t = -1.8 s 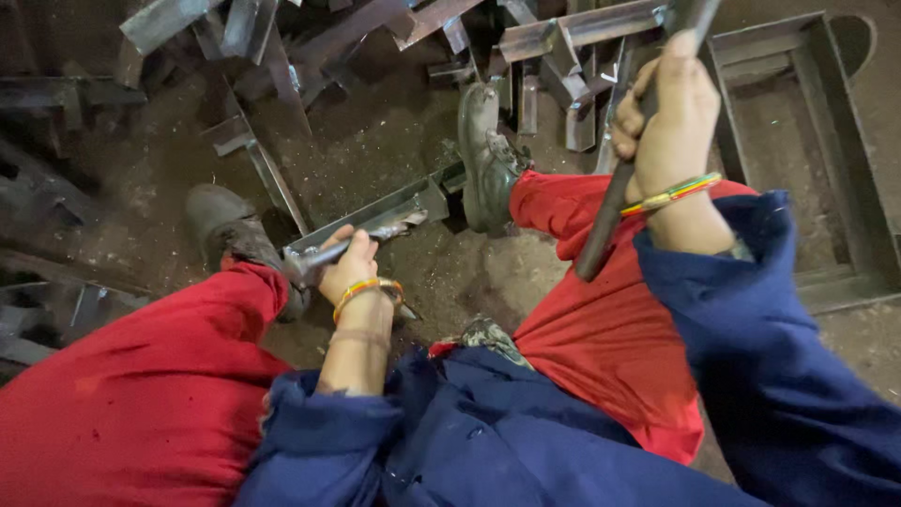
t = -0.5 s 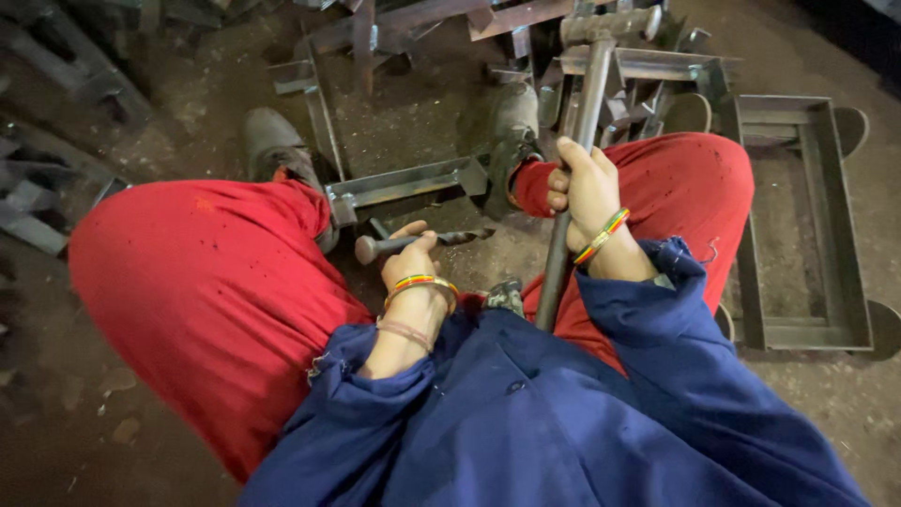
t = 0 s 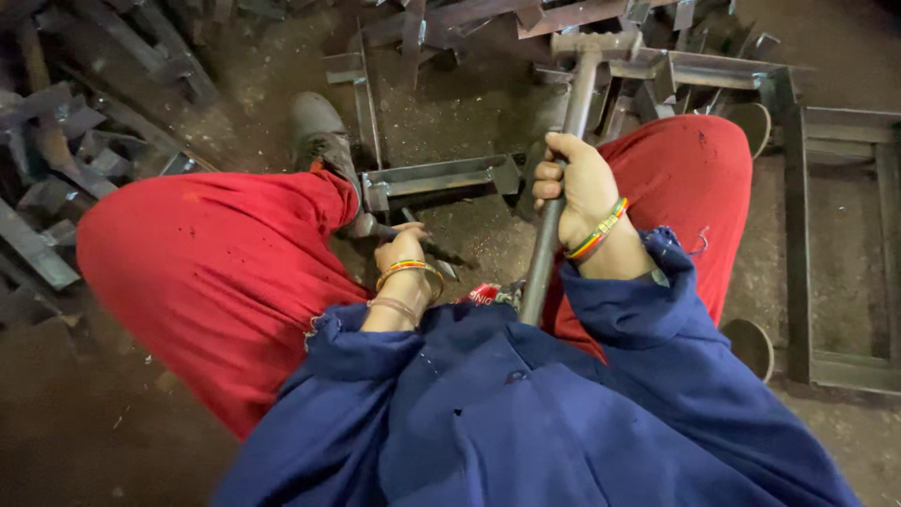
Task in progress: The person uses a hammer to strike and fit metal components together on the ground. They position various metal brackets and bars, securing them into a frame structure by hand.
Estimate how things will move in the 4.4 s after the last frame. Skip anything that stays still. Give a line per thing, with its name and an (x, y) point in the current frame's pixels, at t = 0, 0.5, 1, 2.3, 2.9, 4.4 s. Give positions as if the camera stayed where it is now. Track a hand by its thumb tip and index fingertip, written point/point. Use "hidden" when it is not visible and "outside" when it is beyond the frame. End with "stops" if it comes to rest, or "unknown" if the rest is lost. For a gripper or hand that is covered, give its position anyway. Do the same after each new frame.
metal-handled hammer: (566, 152) (567, 149) (553, 164) (531, 186) (521, 191) (530, 204)
round-headed steel chisel: (400, 246) (395, 250) (385, 260) (406, 244) (428, 243) (439, 248)
left hand: (421, 233)/(419, 225) (410, 238)/(402, 241) (394, 240)/(388, 246) (416, 238)/(406, 239) (436, 243)/(428, 237) (448, 238)/(440, 241)
right hand: (552, 134)/(556, 153) (551, 132)/(557, 147) (543, 157)/(545, 170) (513, 167)/(522, 177) (502, 164)/(513, 175) (511, 173)/(524, 187)

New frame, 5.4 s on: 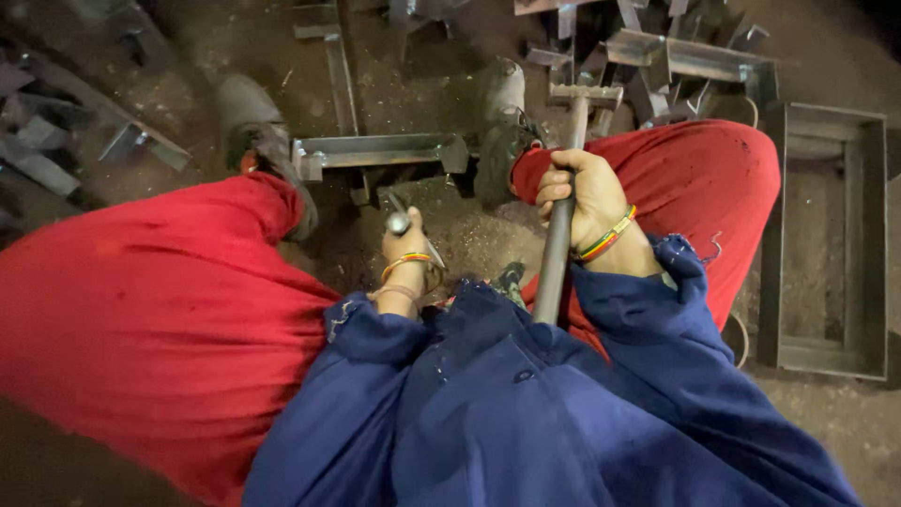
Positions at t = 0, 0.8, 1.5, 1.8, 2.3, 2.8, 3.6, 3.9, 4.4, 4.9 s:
metal-handled hammer: (567, 186) (567, 190) (561, 189) (562, 197) (573, 60) (538, 86) (553, 111) (539, 115) (540, 120) (533, 120)
round-headed steel chisel: (403, 237) (362, 204) (395, 111) (395, 103) (426, 99) (420, 98) stops
left hand: (415, 211)/(412, 223) (376, 199)/(364, 196) (413, 102)/(394, 103) (412, 97)/(396, 96) (445, 98)/(427, 91) (441, 98)/(429, 91) (432, 104)/(423, 96) stops
right hand: (555, 154)/(564, 168) (557, 146)/(563, 157) (555, 149)/(558, 157) (556, 157)/(557, 163) (554, 86)/(553, 102) (521, 102)/(536, 121) (540, 108)/(536, 131) (523, 116)/(523, 140) (524, 120)/(525, 146) (516, 120)/(518, 145)

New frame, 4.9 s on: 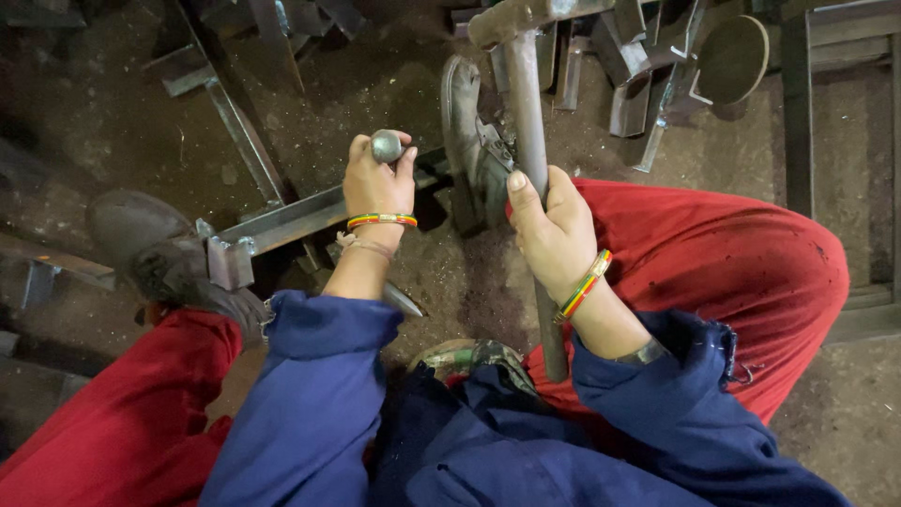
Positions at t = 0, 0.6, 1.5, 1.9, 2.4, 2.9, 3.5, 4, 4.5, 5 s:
metal-handled hammer: (534, 169) (533, 169) (582, 151) (527, 163) (573, 159) (547, 165) (552, 165) (635, 129) (565, 162) (557, 176)
round-headed steel chisel: (389, 154) (389, 152) (403, 144) (395, 155) (395, 145) (393, 142) (394, 142) (402, 134) (395, 151) (385, 152)
right hand: (515, 176)/(521, 197) (516, 176)/(520, 196) (544, 216)/(548, 214) (508, 199)/(530, 212) (560, 165)/(555, 189) (536, 178)/(535, 204) (538, 198)/(549, 193) (579, 179)/(586, 173) (546, 182)/(554, 189) (547, 190)/(549, 212)

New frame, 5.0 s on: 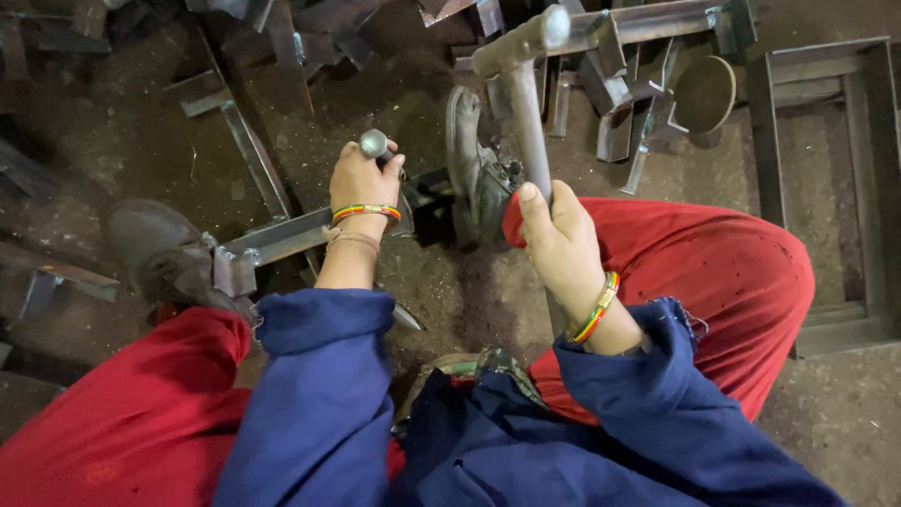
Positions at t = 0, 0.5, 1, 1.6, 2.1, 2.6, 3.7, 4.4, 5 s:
metal-handled hammer: (538, 176) (528, 176) (523, 181) (518, 181) (516, 179) (589, 144) (693, 98) (487, 181) (577, 178)
round-headed steel chisel: (381, 155) (378, 154) (373, 154) (375, 151) (382, 149) (395, 145) (438, 118) (424, 119) (396, 129)
left hand: (400, 159)/(388, 152) (397, 156)/(384, 150) (394, 156)/(381, 155) (394, 153)/(381, 154) (401, 151)/(388, 147) (411, 150)/(391, 143) (451, 130)/(438, 123) (438, 129)/(424, 119) (413, 137)/(402, 125)
right hand: (528, 188)/(530, 210) (521, 192)/(526, 216) (514, 195)/(522, 219) (511, 196)/(519, 219) (509, 193)/(519, 216) (559, 184)/(562, 189) (629, 141)/(643, 137) (483, 207)/(509, 212) (567, 185)/(562, 206)

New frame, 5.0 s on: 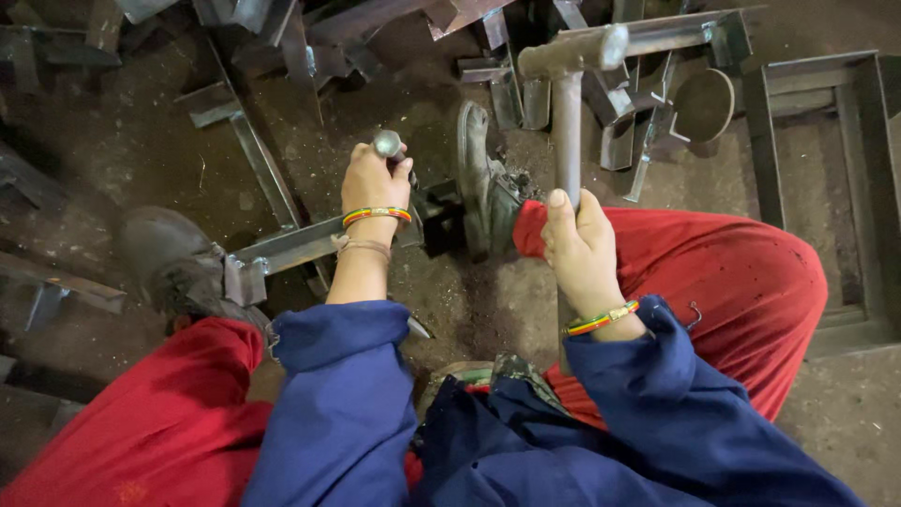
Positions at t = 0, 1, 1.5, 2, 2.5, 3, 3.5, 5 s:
metal-handled hammer: (567, 186) (541, 185) (476, 216) (540, 205) (513, 202) (507, 202) (499, 200) (502, 184)
round-headed steel chisel: (393, 155) (400, 166) (395, 178) (377, 181) (384, 196) (367, 192) (371, 195) (382, 194)
left hand: (409, 160)/(398, 151) (415, 174)/(404, 159) (404, 185)/(391, 172) (394, 182)/(384, 175) (395, 191)/(382, 184) (384, 189)/(373, 182) (389, 187)/(376, 183) (399, 188)/(378, 183)
right hand: (559, 194)/(556, 213) (523, 208)/(523, 227) (472, 243)/(496, 256) (531, 204)/(529, 225) (505, 210)/(506, 233) (501, 210)/(499, 229) (492, 214)/(498, 239) (494, 210)/(497, 228)

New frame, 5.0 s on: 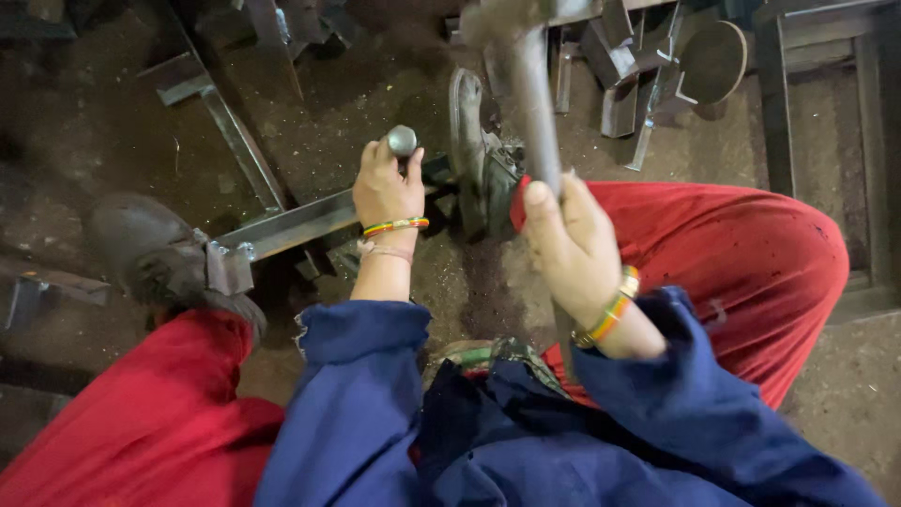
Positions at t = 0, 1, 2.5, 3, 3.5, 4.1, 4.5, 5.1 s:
metal-handled hammer: (543, 162) (538, 166) (489, 198) (581, 170) (506, 194) (569, 158) (535, 150) (769, 217)
round-headed steel chisel: (401, 156) (400, 147) (409, 147) (403, 147) (407, 143) (401, 158) (412, 172) (434, 140)
left hand: (420, 151)/(398, 144) (420, 145)/(404, 134) (430, 151)/(414, 139) (422, 150)/(410, 137) (425, 149)/(403, 142) (422, 158)/(401, 153) (433, 163)/(413, 161) (449, 140)/(429, 128)
right hand: (532, 189)/(530, 208) (533, 187)/(548, 209) (496, 212)/(524, 213) (569, 195)/(570, 206) (510, 211)/(528, 209) (556, 178)/(559, 198) (528, 177)/(530, 198) (725, 256)/(689, 247)

